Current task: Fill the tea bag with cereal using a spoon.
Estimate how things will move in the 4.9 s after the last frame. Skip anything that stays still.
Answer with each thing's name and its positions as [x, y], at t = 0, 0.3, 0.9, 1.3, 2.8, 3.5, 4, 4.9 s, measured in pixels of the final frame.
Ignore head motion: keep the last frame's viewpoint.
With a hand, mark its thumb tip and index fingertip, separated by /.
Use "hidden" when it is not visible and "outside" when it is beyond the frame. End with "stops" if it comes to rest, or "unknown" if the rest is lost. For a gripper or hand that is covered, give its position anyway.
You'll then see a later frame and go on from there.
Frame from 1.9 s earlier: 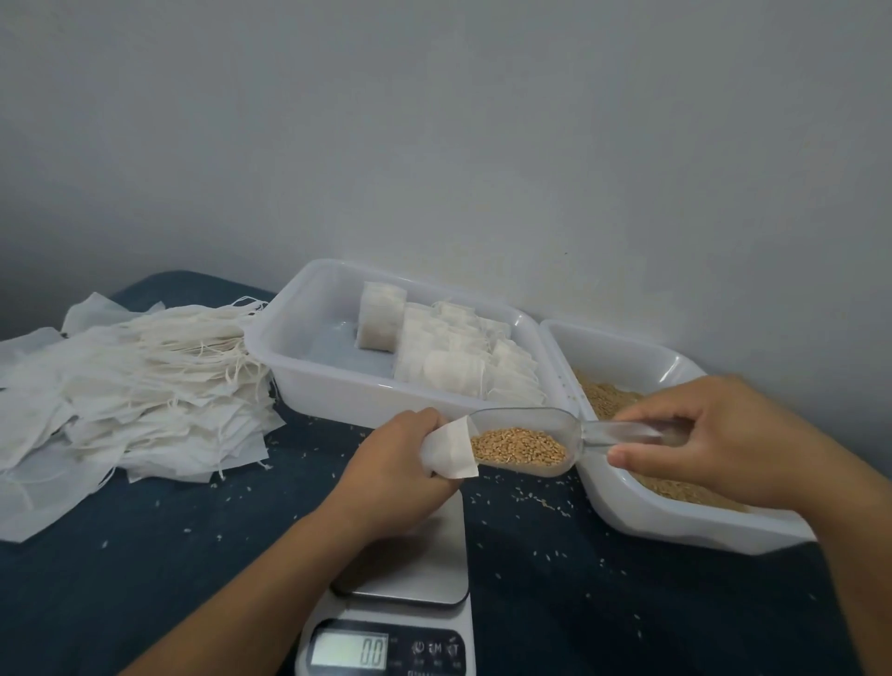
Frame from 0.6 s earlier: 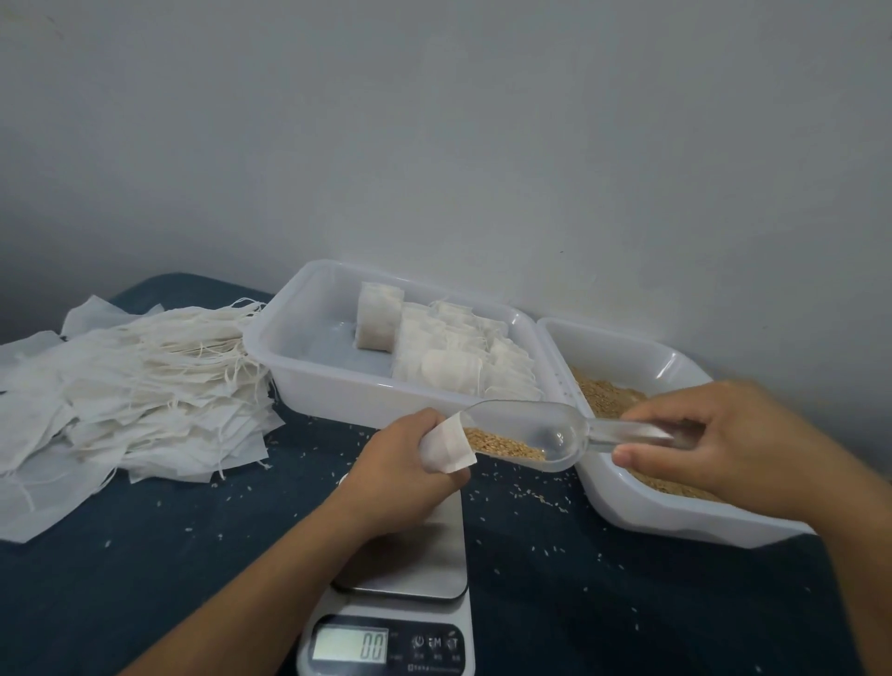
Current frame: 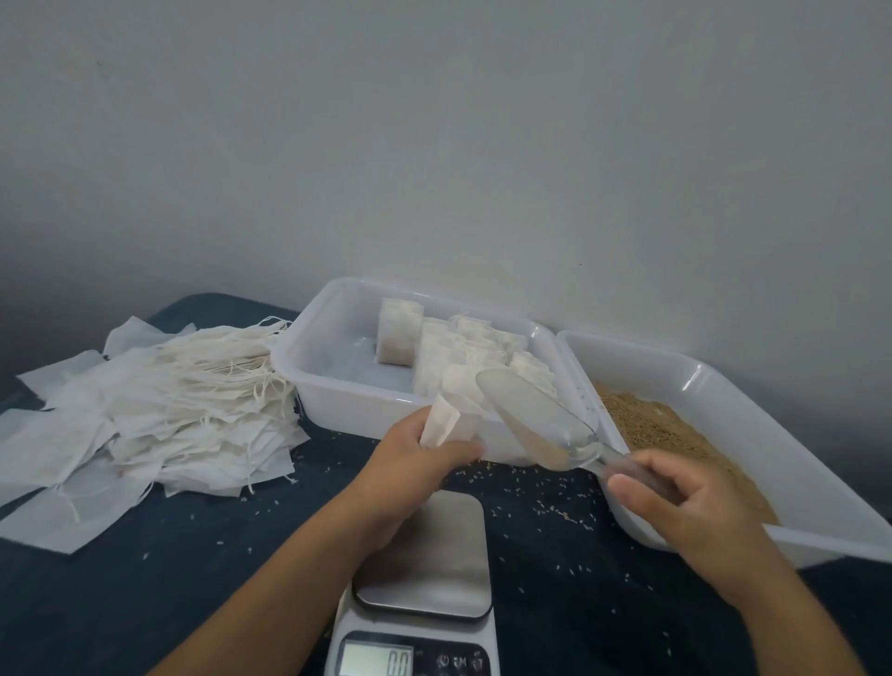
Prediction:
clear plastic scoop: [555, 431] [510, 361] [498, 339] [520, 342] [510, 365] [532, 359] [474, 383] [505, 347]
white drawstring tea bag: [449, 425] [445, 454] [469, 456] [469, 450] [425, 510] [425, 510] [430, 507] [465, 480]
left hand: [484, 444]/[483, 434] [484, 453]/[501, 438] [491, 446]/[508, 430] [474, 430]/[481, 425] [407, 431]/[404, 427] [401, 424]/[389, 438] [420, 455]/[419, 433] [490, 518]/[497, 466]
right hand: [610, 482]/[603, 477] [513, 449]/[532, 445] [493, 431]/[519, 439] [510, 420]/[534, 437] [516, 428]/[531, 434] [541, 421]/[548, 420] [478, 468]/[498, 464] [489, 444]/[513, 448]

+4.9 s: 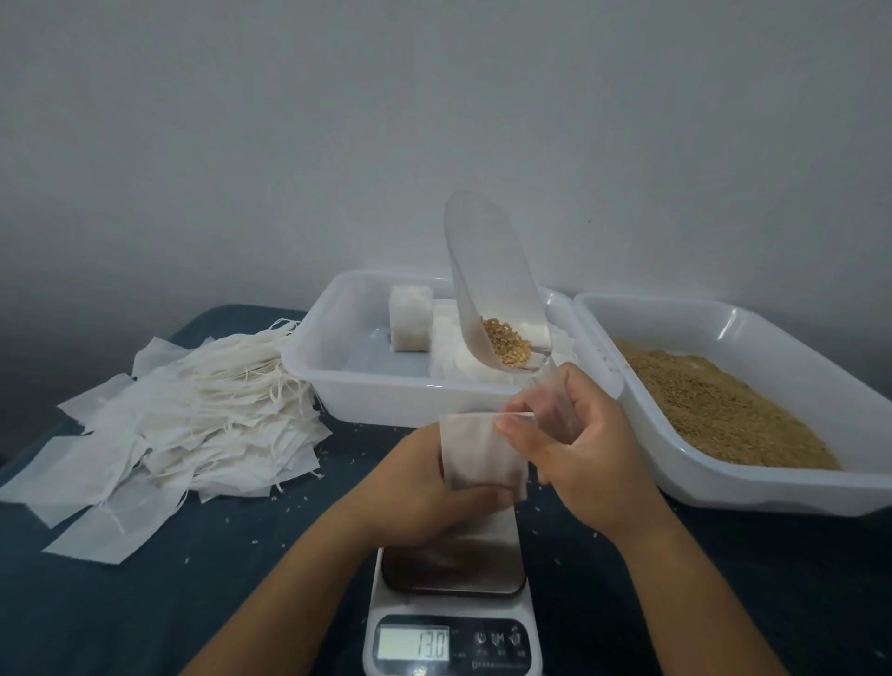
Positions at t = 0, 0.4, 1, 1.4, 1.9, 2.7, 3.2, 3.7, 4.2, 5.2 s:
clear plastic scoop: [506, 315] [508, 314] [483, 321] [443, 340] [506, 350] [549, 396] [545, 394] [545, 392] [547, 394] [506, 329]
white drawstring tea bag: [482, 457] [464, 434] [460, 432] [459, 439] [442, 416] [447, 424] [446, 426] [448, 427] [446, 427] [467, 439]
left hand: [513, 493]/[514, 439] [485, 461]/[473, 452] [472, 457]/[466, 448] [476, 460]/[473, 457] [447, 441]/[441, 443] [442, 442]/[434, 439] [444, 444]/[440, 438] [442, 447]/[437, 443] [444, 443]/[438, 442] [494, 473]/[490, 448]
right hand: [499, 417]/[529, 419] [506, 423]/[531, 412] [495, 421]/[525, 413] [479, 420]/[514, 421] [565, 397]/[557, 360] [621, 424]/[590, 368] [613, 418]/[596, 381] [609, 407]/[591, 369] [611, 417]/[598, 378] [487, 414]/[508, 403]

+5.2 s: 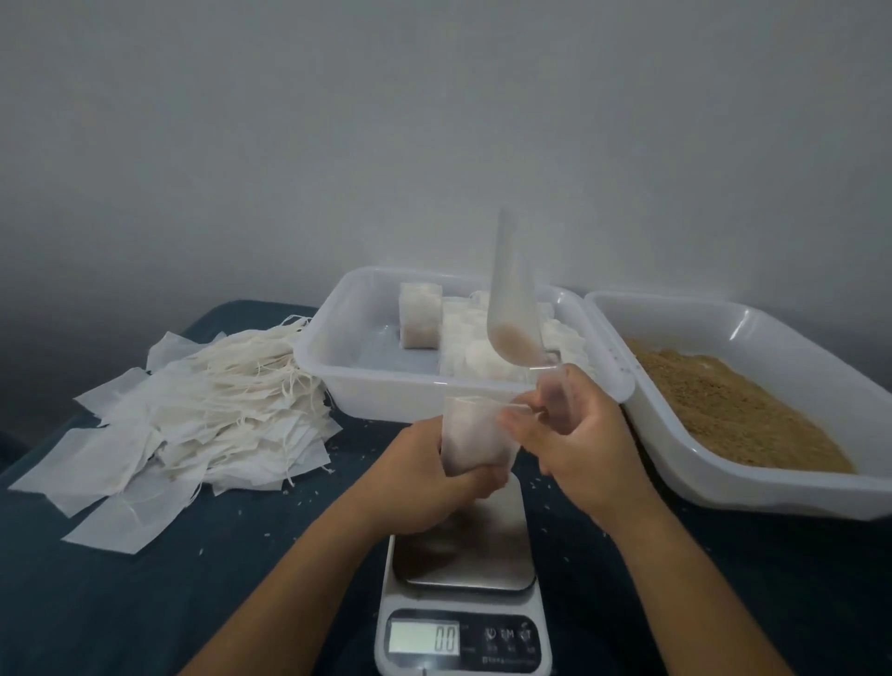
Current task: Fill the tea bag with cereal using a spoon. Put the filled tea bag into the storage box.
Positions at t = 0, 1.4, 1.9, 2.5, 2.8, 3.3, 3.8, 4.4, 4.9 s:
clear plastic scoop: [519, 328] [524, 356] [532, 346] [532, 346] [551, 338] [571, 328] [555, 338] [548, 344] [641, 334]
white drawstring tea bag: [478, 436] [469, 500] [469, 500] [470, 497] [478, 474] [434, 306] [425, 331] [422, 325] [419, 325]
left hand: [505, 471]/[501, 446] [403, 382]/[398, 406] [427, 403]/[425, 426] [458, 445]/[452, 451] [479, 429]/[480, 432] [434, 275]/[443, 269] [421, 302]/[431, 302] [418, 297]/[429, 291] [414, 297]/[417, 278]
right hand: [499, 412]/[520, 401] [531, 408]/[543, 408] [542, 402]/[551, 397] [540, 405]/[550, 400] [561, 402]/[566, 384] [577, 396]/[581, 369] [557, 411]/[564, 377] [546, 417]/[561, 373] [645, 392]/[658, 359]

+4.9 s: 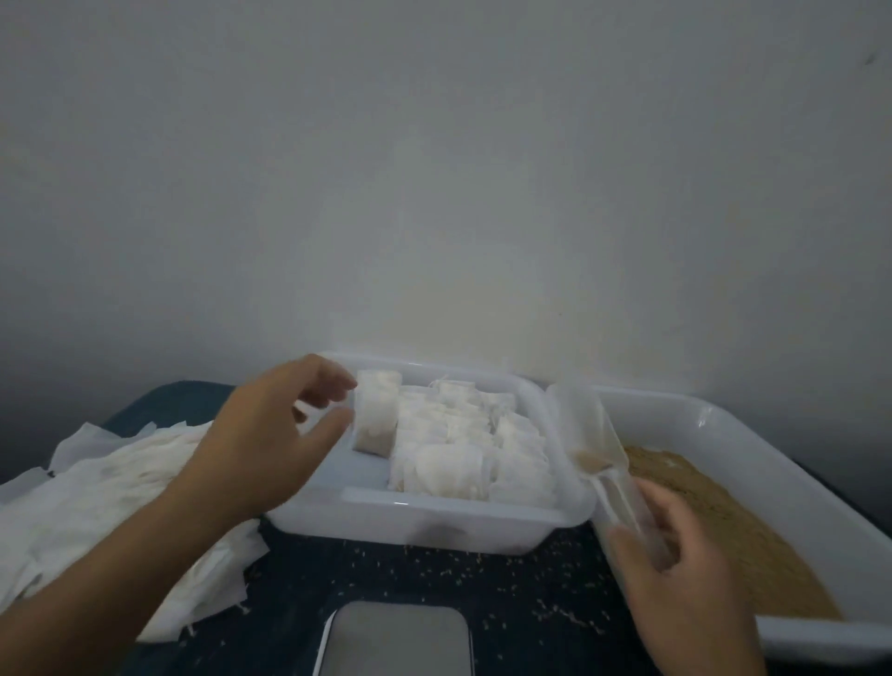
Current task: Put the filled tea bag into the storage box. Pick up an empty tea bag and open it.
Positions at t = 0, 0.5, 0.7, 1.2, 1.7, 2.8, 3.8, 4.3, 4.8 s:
clear plastic scoop: [596, 453] [638, 502] [654, 520] [690, 562] stops
white drawstring tea bag: hidden hidden hidden hidden [230, 557] [413, 557] [412, 566] [419, 566] [421, 576]

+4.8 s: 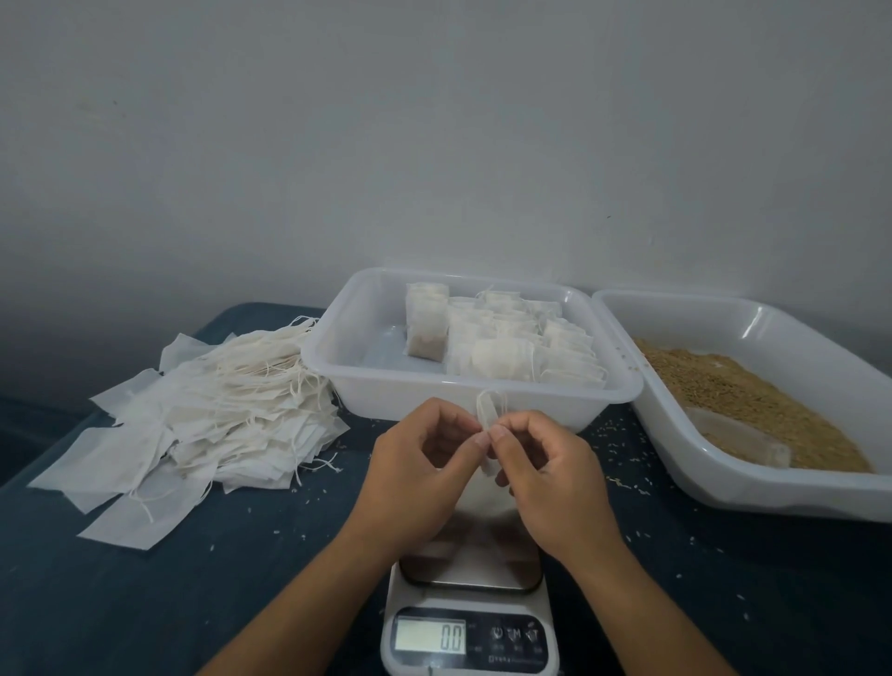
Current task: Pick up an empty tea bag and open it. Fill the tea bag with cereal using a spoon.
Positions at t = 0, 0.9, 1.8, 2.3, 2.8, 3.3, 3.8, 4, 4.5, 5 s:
clear plastic scoop: [737, 438] [737, 438] [737, 438] [737, 438] [737, 438] [727, 427] [693, 403] [693, 407] [689, 394] [684, 342]
white drawstring tea bag: [488, 429] [470, 425] [493, 446] [532, 449] [511, 455] [500, 426] [514, 443] stops
left hand: [487, 434]/[482, 434] [454, 433]/[439, 430] [497, 457]/[490, 403] [555, 483]/[575, 462] [546, 494]/[554, 461] [534, 459]/[522, 410] [546, 474]/[541, 431] [545, 472]/[540, 420] [546, 475]/[542, 426] [545, 468]/[538, 432]
right hand: [495, 429]/[485, 438] [499, 432]/[504, 429] [493, 453]/[496, 464] [553, 434]/[540, 456] [541, 430]/[520, 448] [713, 412]/[732, 414] [706, 423]/[725, 442] [703, 410]/[730, 423] [682, 387]/[719, 398] [706, 353]/[710, 371]

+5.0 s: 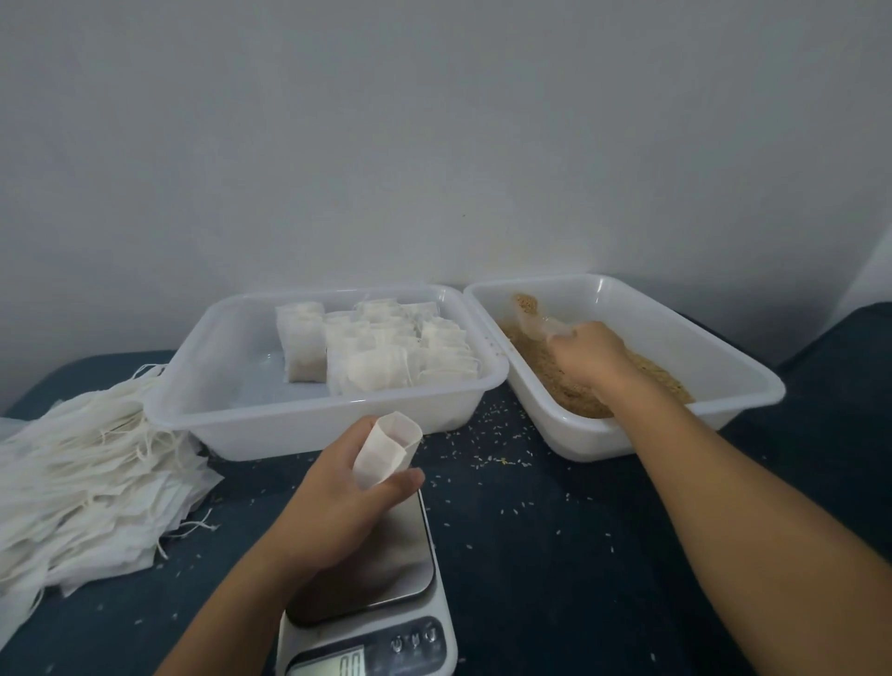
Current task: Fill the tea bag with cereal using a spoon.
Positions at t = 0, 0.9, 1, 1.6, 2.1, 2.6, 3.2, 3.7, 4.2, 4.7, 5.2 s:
clear plastic scoop: [539, 322] [437, 395] [440, 395] [424, 404] [419, 400] [422, 383] [346, 339] [369, 323] [416, 300] [410, 312] [409, 291]
white drawstring tea bag: [386, 452] [344, 431] [344, 430] [362, 445] [363, 446] [358, 442] [335, 457] [359, 455] [386, 420] [379, 428] [377, 426]
left hand: [416, 471]/[409, 438] [372, 440]/[355, 425] [371, 440]/[354, 425] [391, 460]/[364, 435] [393, 458]/[367, 434] [386, 453]/[361, 435] [372, 454]/[390, 419] [383, 451]/[422, 419] [398, 443]/[409, 420] [393, 447]/[383, 450] [386, 444]/[378, 440]
right hand: [555, 330]/[563, 344] [497, 401]/[483, 381] [498, 404]/[487, 383] [473, 410]/[477, 391] [463, 403]/[450, 370] [485, 395]/[471, 362] [356, 440]/[363, 419] [372, 421]/[410, 417] [406, 387]/[435, 392] [407, 401]/[426, 388] [430, 354]/[449, 344]

